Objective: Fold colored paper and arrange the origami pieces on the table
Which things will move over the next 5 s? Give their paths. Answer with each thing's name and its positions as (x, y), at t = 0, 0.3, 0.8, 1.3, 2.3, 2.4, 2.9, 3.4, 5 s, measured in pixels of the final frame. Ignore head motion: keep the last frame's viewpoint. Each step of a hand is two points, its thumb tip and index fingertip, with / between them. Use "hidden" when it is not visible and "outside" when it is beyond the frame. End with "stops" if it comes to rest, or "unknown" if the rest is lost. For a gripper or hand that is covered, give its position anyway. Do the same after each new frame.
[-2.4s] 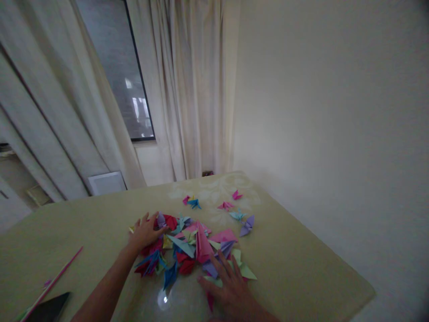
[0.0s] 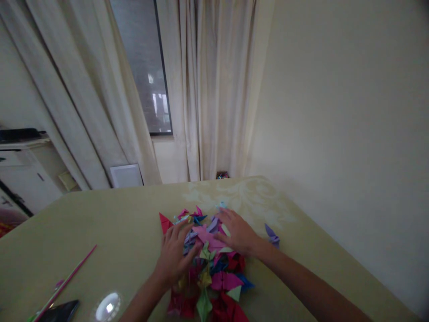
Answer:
pile of colorful origami pieces: (204, 258) (208, 251) (199, 258) (204, 268) (213, 262) (210, 262) (208, 255) (202, 251) (205, 241)
red paper airplane: (165, 224) (165, 224) (165, 224) (165, 224) (165, 224) (165, 224) (165, 224) (165, 224) (186, 292)
left hand: (199, 245)/(196, 223) (200, 239)/(199, 226) (177, 248)/(180, 246) (188, 245)/(188, 246) (174, 246)/(171, 249) (175, 249)/(170, 252) (174, 313)/(172, 274) (243, 319)/(244, 268) (204, 229)/(197, 211)
right hand: (210, 241)/(208, 217) (223, 276)/(216, 237) (219, 232)/(216, 228) (213, 235)/(208, 226) outside/(214, 307) outside/(195, 307) (237, 254)/(240, 231) (207, 217)/(207, 213) (216, 302)/(212, 258)

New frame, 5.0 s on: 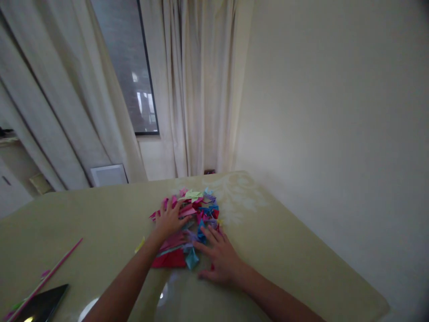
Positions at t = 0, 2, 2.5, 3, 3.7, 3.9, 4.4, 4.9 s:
pile of colorful origami pieces: (189, 225) (176, 239) (184, 237) (184, 231) (176, 245) (177, 250) (179, 245) (175, 241)
pink paper airplane: hidden (170, 264) (190, 262) (194, 250) (190, 265) (190, 266) (193, 264) (217, 264)
red paper airplane: (170, 260) (191, 253) hidden hidden hidden hidden (204, 240) hidden
pink paper airplane: hidden (195, 223) (198, 221) (205, 228) (200, 230) (198, 230) (195, 231) (199, 225)
left hand: (189, 217)/(182, 202) (136, 261)/(131, 242) (169, 246)/(168, 232) unknown
right hand: (198, 273)/(196, 239) (209, 210)/(210, 200) unknown

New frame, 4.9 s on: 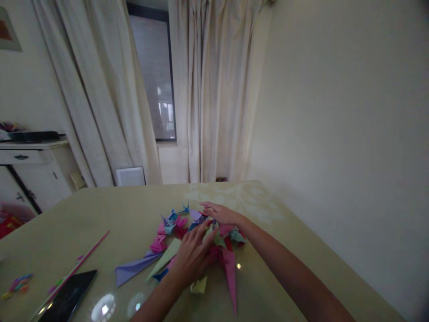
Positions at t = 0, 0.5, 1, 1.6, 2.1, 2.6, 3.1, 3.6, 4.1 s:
pile of colorful origami pieces: (191, 243) (196, 241) (183, 234) stops
pink paper airplane: (230, 273) (230, 280) (228, 243) (209, 252) (206, 246) (202, 242) (205, 242) (206, 245) (207, 247)
red paper airplane: hidden hidden hidden hidden (225, 234) (225, 234) (227, 234) (233, 229) (249, 212)
pink paper airplane: (214, 230) (220, 223) stops
left hand: (206, 250)/(216, 229) (197, 260)/(201, 240) (191, 255)/(196, 246) (204, 258)/(202, 249) (197, 252)/(197, 245) (192, 248)/(195, 244) (193, 251)/(197, 245) (193, 254)/(197, 250) (196, 254)/(200, 251)
right hand: (204, 211)/(198, 208) (224, 278)/(220, 250) (227, 238)/(226, 237) (219, 249)/(221, 253) (226, 238)/(223, 249) (227, 249)/(224, 246) (232, 246)/(228, 242) (241, 234)/(239, 229) (263, 223)/(265, 223)

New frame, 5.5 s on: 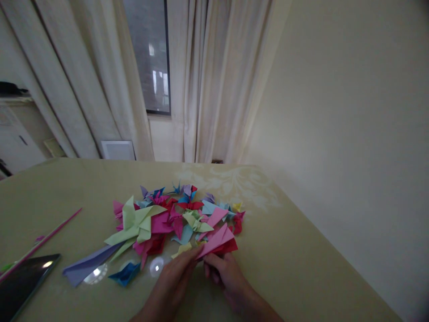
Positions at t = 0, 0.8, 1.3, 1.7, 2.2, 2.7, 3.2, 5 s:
pink paper airplane: (216, 241) (205, 233) (189, 223) (186, 221) (189, 224) (203, 236) hidden hidden
red paper airplane: (226, 248) (207, 246) (195, 230) (191, 228) (195, 232) (210, 250) (211, 252) hidden
pink paper airplane: (216, 216) (216, 216) (216, 216) (211, 215) (247, 217) (218, 233) (211, 235) (204, 258)
left hand: (196, 262)/(204, 247) (191, 250)/(197, 242) (187, 244)/(187, 249) (183, 244)/(183, 239) (185, 247)/(188, 237) (193, 255)/(194, 245) (195, 257)/(199, 247) (197, 259)/(201, 263)
right hand: (200, 251)/(205, 267) (217, 231)/(218, 234) (218, 226)/(215, 220) (210, 226)/(208, 218) (249, 220)/(256, 217) (225, 230)/(230, 221) (224, 231)/(224, 226) (216, 239)/(214, 228)

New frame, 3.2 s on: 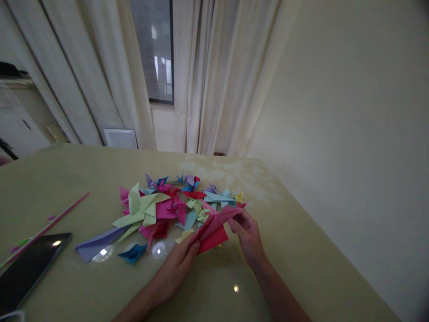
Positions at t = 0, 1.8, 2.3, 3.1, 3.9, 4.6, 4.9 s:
pink paper airplane: (220, 220) (212, 238) (205, 230) (195, 220) (205, 231) hidden hidden
pink paper airplane: (213, 213) (213, 213) (208, 215) (226, 220) (215, 228) (191, 221) (188, 218)
light blue paper airplane: (214, 198) (214, 198) (214, 198) (214, 198) (214, 198) (211, 198) (226, 203)
left hand: (198, 242)/(201, 233) (201, 244)/(203, 248) unknown
right hand: (227, 219)/(227, 215) (219, 226)/(217, 217) (212, 211)/(213, 212) (240, 219)/(235, 216) (217, 242)/(206, 236) (215, 200)/(214, 195) (227, 204)/(222, 213)

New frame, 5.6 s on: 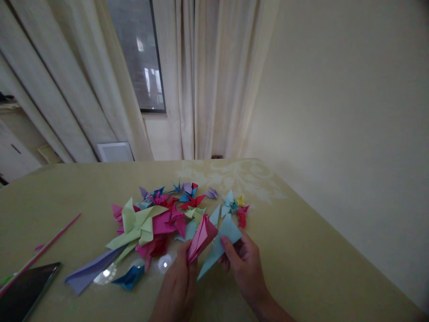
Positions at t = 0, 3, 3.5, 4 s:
pink paper airplane: (202, 238) (177, 239) (187, 246) (196, 252)
light blue paper airplane: (221, 243) (187, 242) (195, 250) (202, 257)
light blue paper airplane: (215, 216) (225, 204) (207, 236) (212, 246)
left hand: (192, 256)/(194, 243) (177, 257)/(182, 256) unknown
right hand: (222, 236)/(222, 241) (226, 211)/(226, 211) (231, 241)/(220, 239) (218, 255)/(207, 259)

